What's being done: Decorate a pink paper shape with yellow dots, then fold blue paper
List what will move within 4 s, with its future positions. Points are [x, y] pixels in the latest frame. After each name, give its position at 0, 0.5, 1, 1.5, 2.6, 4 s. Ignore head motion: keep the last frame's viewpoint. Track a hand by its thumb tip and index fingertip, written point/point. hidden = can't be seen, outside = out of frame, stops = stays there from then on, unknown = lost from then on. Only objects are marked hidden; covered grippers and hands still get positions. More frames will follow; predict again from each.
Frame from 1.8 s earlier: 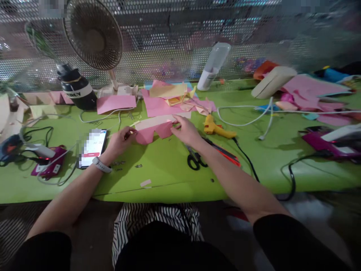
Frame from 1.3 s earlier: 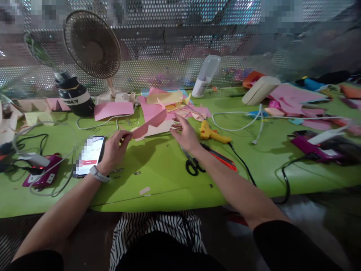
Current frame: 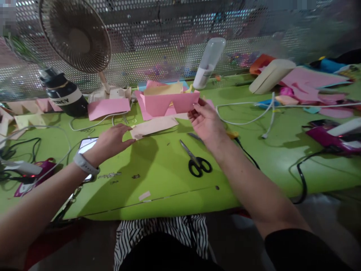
pink notched paper shape: [171, 103] [166, 108] [167, 109] [166, 114] [162, 113] [162, 113]
wide pale peach paper piece: [155, 126] [156, 126] [140, 127] [128, 133] [161, 127] [121, 97]
left hand: [134, 139]/[133, 131] [132, 135]/[135, 136] [112, 123]/[112, 121] [94, 145]/[98, 142] [112, 147]/[113, 135] [114, 138]/[117, 138]
right hand: [192, 105]/[193, 98] [188, 109]/[188, 102] [186, 111]/[187, 105] [180, 120]/[187, 109] [186, 124]/[177, 120] [127, 135]/[122, 128]

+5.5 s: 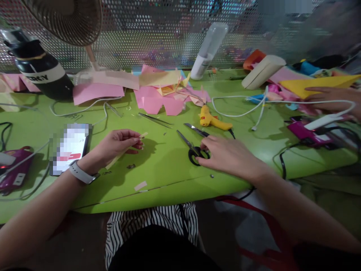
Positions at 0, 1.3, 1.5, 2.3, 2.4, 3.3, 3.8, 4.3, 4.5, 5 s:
black scissors: [192, 149] [155, 136] stops
left hand: [139, 140]/[140, 140] [137, 132]/[137, 135] [138, 134]/[139, 136] [137, 135]/[141, 128] stops
right hand: [197, 156]/[202, 152] [153, 139]/[159, 147] [156, 143]/[160, 149] [158, 143]/[163, 149] [156, 144]/[162, 149] [155, 147]/[163, 150] stops

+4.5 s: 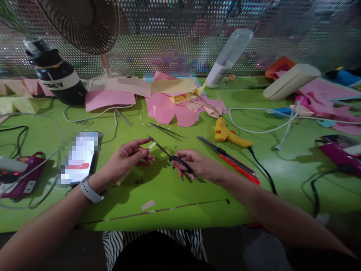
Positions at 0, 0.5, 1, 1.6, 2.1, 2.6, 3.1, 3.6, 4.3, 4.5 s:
left hand: [149, 151]/[152, 140] [149, 151]/[151, 140] [149, 151]/[152, 141] [149, 150]/[149, 152] [149, 149]/[150, 147] stops

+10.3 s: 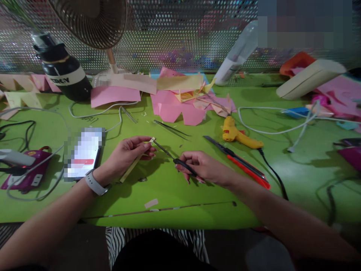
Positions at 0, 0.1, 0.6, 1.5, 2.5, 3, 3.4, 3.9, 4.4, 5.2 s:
left hand: [151, 145]/[154, 141] [151, 145]/[154, 141] [151, 145]/[153, 141] [150, 148]/[152, 148] [150, 149]/[152, 151] [150, 152]/[152, 157] [152, 153]/[151, 159] [151, 148]/[152, 152] stops

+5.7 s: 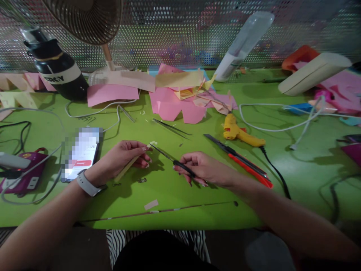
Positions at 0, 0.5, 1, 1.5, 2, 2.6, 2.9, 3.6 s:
right hand: [171, 171]/[181, 173] [173, 171]/[182, 172] [170, 174]/[181, 172] [169, 176]/[181, 173] [171, 171]/[182, 171] [174, 162]/[181, 169] [174, 164]/[180, 171] [171, 172]/[181, 172]

